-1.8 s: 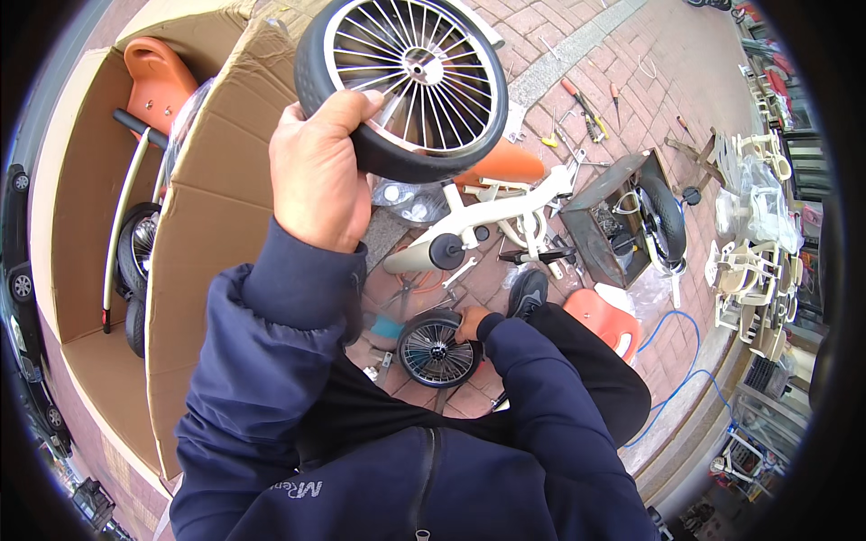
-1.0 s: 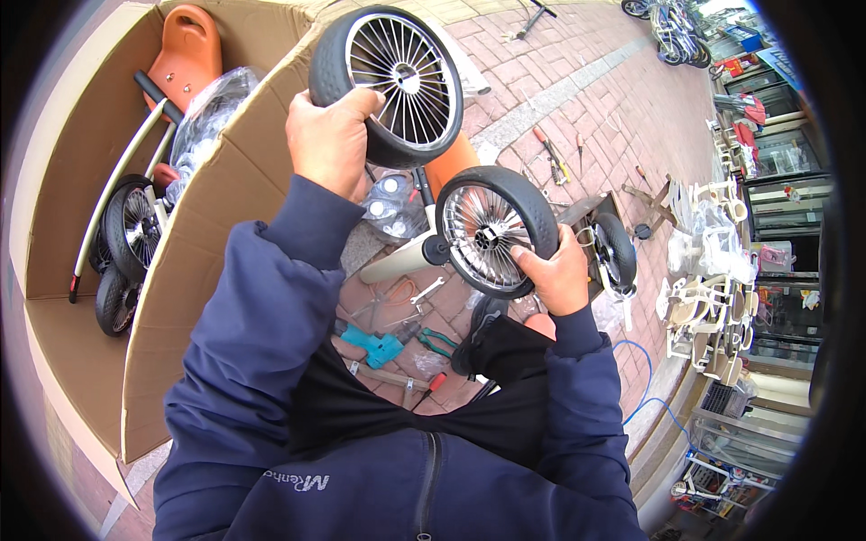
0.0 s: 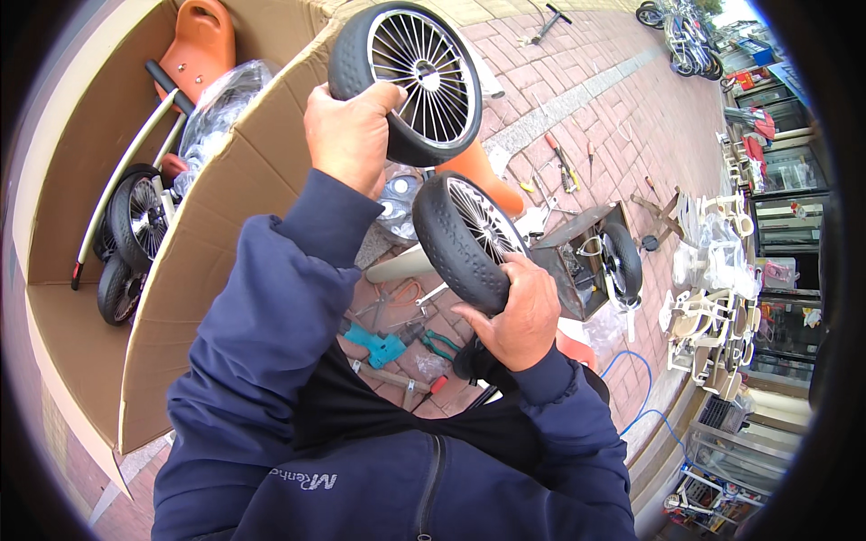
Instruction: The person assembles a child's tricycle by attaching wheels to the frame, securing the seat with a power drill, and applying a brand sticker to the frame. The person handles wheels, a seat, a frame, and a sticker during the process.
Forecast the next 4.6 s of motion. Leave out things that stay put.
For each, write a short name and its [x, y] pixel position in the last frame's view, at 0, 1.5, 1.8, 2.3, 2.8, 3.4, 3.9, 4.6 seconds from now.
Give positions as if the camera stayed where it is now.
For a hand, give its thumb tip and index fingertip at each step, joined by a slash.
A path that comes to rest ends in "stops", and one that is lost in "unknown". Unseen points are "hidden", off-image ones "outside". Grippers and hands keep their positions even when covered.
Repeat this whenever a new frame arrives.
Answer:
spoked wheel with black tire: [409, 84] [439, 251] [437, 255] [442, 255] stops
spoked wheel with black tire: [470, 243] [547, 329] stops
small metal axle nut: hidden hidden hidden hidden hidden [472, 256] [451, 256] [449, 256]
left hand: [395, 88]/[371, 78] [438, 240]/[435, 237] [429, 248]/[431, 244] [427, 264]/[439, 244] [429, 275]/[446, 244] [419, 254]/[428, 210] [422, 250]/[431, 219] [422, 250]/[434, 222]
right hand: [464, 307]/[506, 264] [559, 323]/[566, 327] [440, 310]/[437, 311] [424, 270]/[422, 270] [481, 284]/[469, 284] [476, 262]/[474, 248] [461, 261]/[459, 249] [461, 257]/[456, 252]

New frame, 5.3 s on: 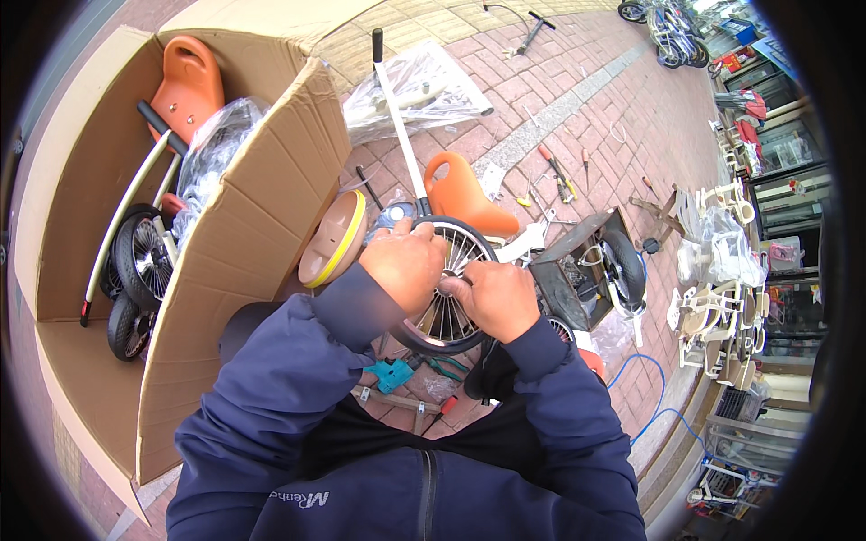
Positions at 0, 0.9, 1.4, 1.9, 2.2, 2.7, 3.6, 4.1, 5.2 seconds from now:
spoked wheel with black tire: [444, 284] [444, 283] [438, 285] [433, 288] [450, 281] [530, 235] [637, 220] [637, 235] [637, 238]
white tricycle frame with orange seat: [506, 248] [506, 248] [506, 248] [497, 253] [506, 249] [479, 247] [476, 236] [496, 246] [501, 243]
left hand: [419, 284]/[429, 252] [418, 283]/[428, 249] [418, 241]/[422, 222] [375, 301]/[377, 303] [382, 297]/[385, 298] [385, 285]/[393, 285] [375, 126]/[368, 140] [414, 135]/[410, 136] [428, 140]/[440, 154]
right hand: [450, 289]/[470, 281] [446, 291]/[461, 282] [444, 290]/[459, 280] [449, 292]/[458, 289] [462, 288]/[470, 284] [518, 289]/[552, 233] [648, 232]/[650, 213] [667, 256]/[655, 237] [660, 256]/[648, 242]

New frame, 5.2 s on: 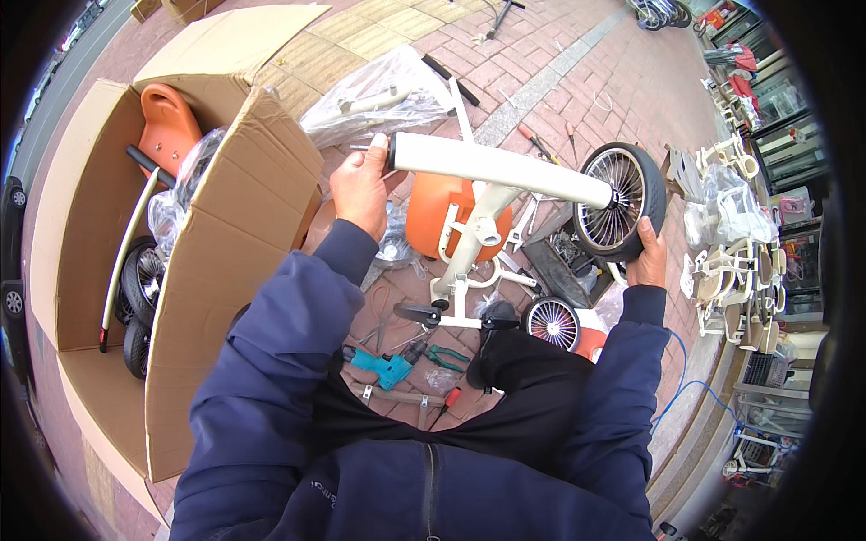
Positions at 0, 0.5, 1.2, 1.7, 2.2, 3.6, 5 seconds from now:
spoked wheel with black tire: [618, 202] [629, 219] [638, 226] [624, 214] [621, 211] [616, 206] [628, 210]
spoked wheel with black tire: [552, 326] [552, 326] [552, 326] [552, 326] [552, 326] [552, 326] [489, 231]
white tricycle frame with orange seat: [479, 227] [488, 253] [477, 280] [487, 237] [485, 230] [488, 229] [465, 209]
left hand: [373, 138]/[390, 149] [422, 286]/[429, 280] [427, 271]/[420, 268] [363, 163]/[368, 153] [359, 152]/[367, 143] [347, 140]/[355, 150] [393, 145]/[401, 156]
right hand: [645, 217]/[633, 205] [657, 245]/[652, 230] [666, 258]/[661, 242] [648, 237]/[642, 223] [640, 230]/[636, 218] [607, 279]/[599, 282] [539, 239]/[544, 218]

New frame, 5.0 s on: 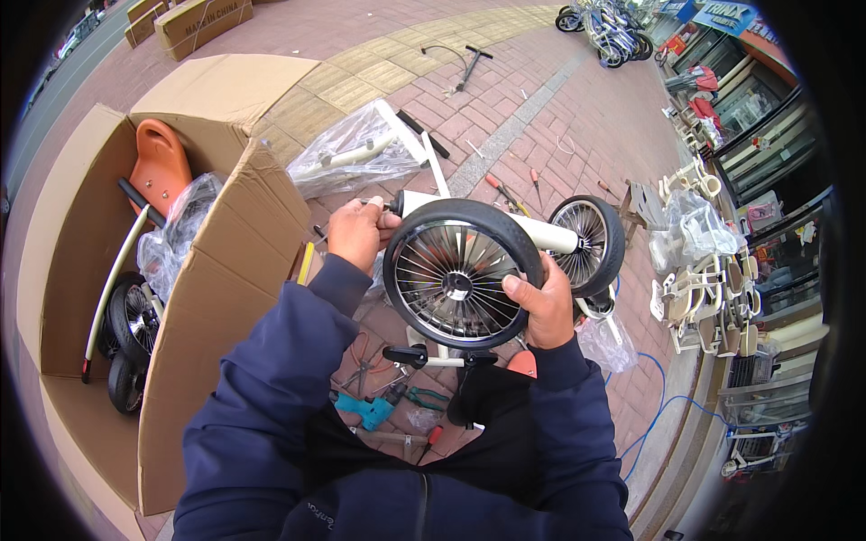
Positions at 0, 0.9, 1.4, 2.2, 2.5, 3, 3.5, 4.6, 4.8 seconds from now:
spoked wheel with black tire: [463, 275] [440, 281] [428, 283] [419, 288] [416, 290] [407, 284] [334, 337] [321, 208] [329, 199]
white tricycle frame with orange seat: [440, 257] [473, 248] [480, 250] [489, 255] [485, 260] [473, 267] [462, 280] [456, 272] [455, 274]
left hand: [375, 200]/[382, 210] [366, 198]/[373, 211] [385, 204]/[391, 213] [395, 206]/[398, 216] [397, 207]/[399, 216] [398, 214]/[390, 212] [348, 296]/[334, 296] [308, 212]/[278, 211] [310, 203]/[281, 201]
right hand: [506, 279]/[510, 261] [455, 296]/[482, 262] [435, 291]/[465, 261] [424, 285]/[453, 258] [535, 252]/[563, 233] [607, 265]/[601, 256] [606, 263]/[601, 255] [605, 263]/[595, 248] [606, 266]/[597, 248]

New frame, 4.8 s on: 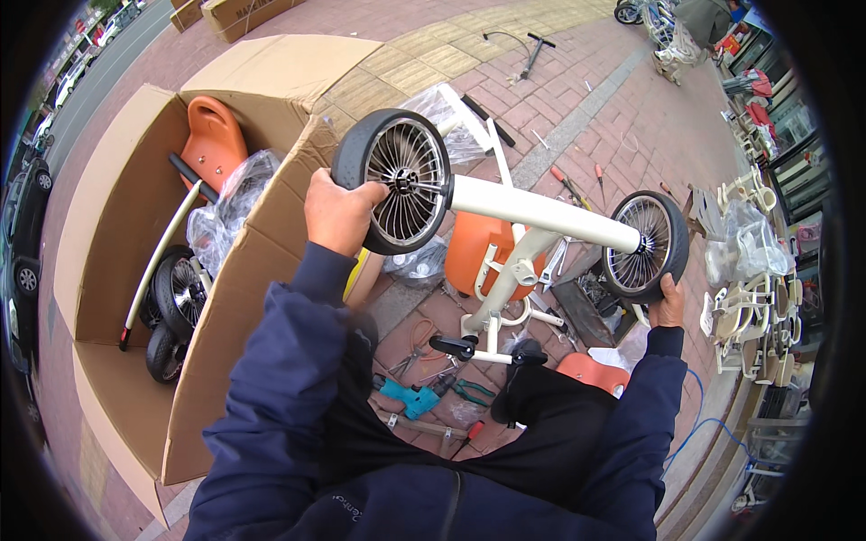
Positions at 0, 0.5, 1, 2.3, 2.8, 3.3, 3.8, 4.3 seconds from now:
spoked wheel with black tire: [644, 245] [645, 244] [644, 243] [648, 244] [651, 260] [655, 268] [647, 262] [646, 252]
spoked wheel with black tire: [394, 181] [378, 181] [384, 177] [428, 186] [446, 210] [344, 245] [425, 219] [470, 190]
white tricycle frame with orange seat: [517, 268] [514, 267] [514, 267] [518, 269] [523, 279] [497, 302] [521, 275] [530, 269]
left hand: [374, 185]/[343, 181] [364, 182]/[332, 183] [398, 191]/[348, 182] [410, 180]/[417, 181] [432, 303]/[433, 299] [470, 275]/[469, 275] [424, 287]/[421, 289] [390, 197]/[392, 192]
right hand: [667, 275]/[659, 254] [668, 274]/[657, 251] [666, 274]/[656, 251] [672, 273]/[663, 255] [676, 292]/[667, 273] [681, 306]/[673, 284] [671, 293]/[662, 276] [669, 274]/[658, 263]

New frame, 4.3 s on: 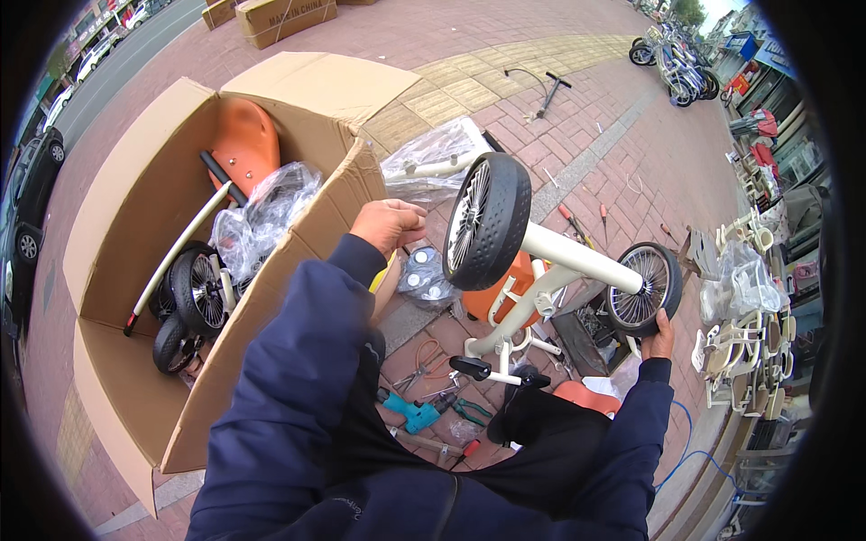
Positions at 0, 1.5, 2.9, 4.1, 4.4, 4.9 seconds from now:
spoked wheel with black tire: [486, 222] [500, 235] [491, 234] [477, 220] [468, 217] [448, 211]
small metal axle nut: [424, 220] [479, 221] [471, 220] [454, 209] hidden hidden
left hand: [419, 222]/[420, 218] [473, 222]/[471, 222] [470, 218]/[471, 218] [454, 214]/[456, 218] [442, 208]/[447, 210] [438, 207]/[439, 208]

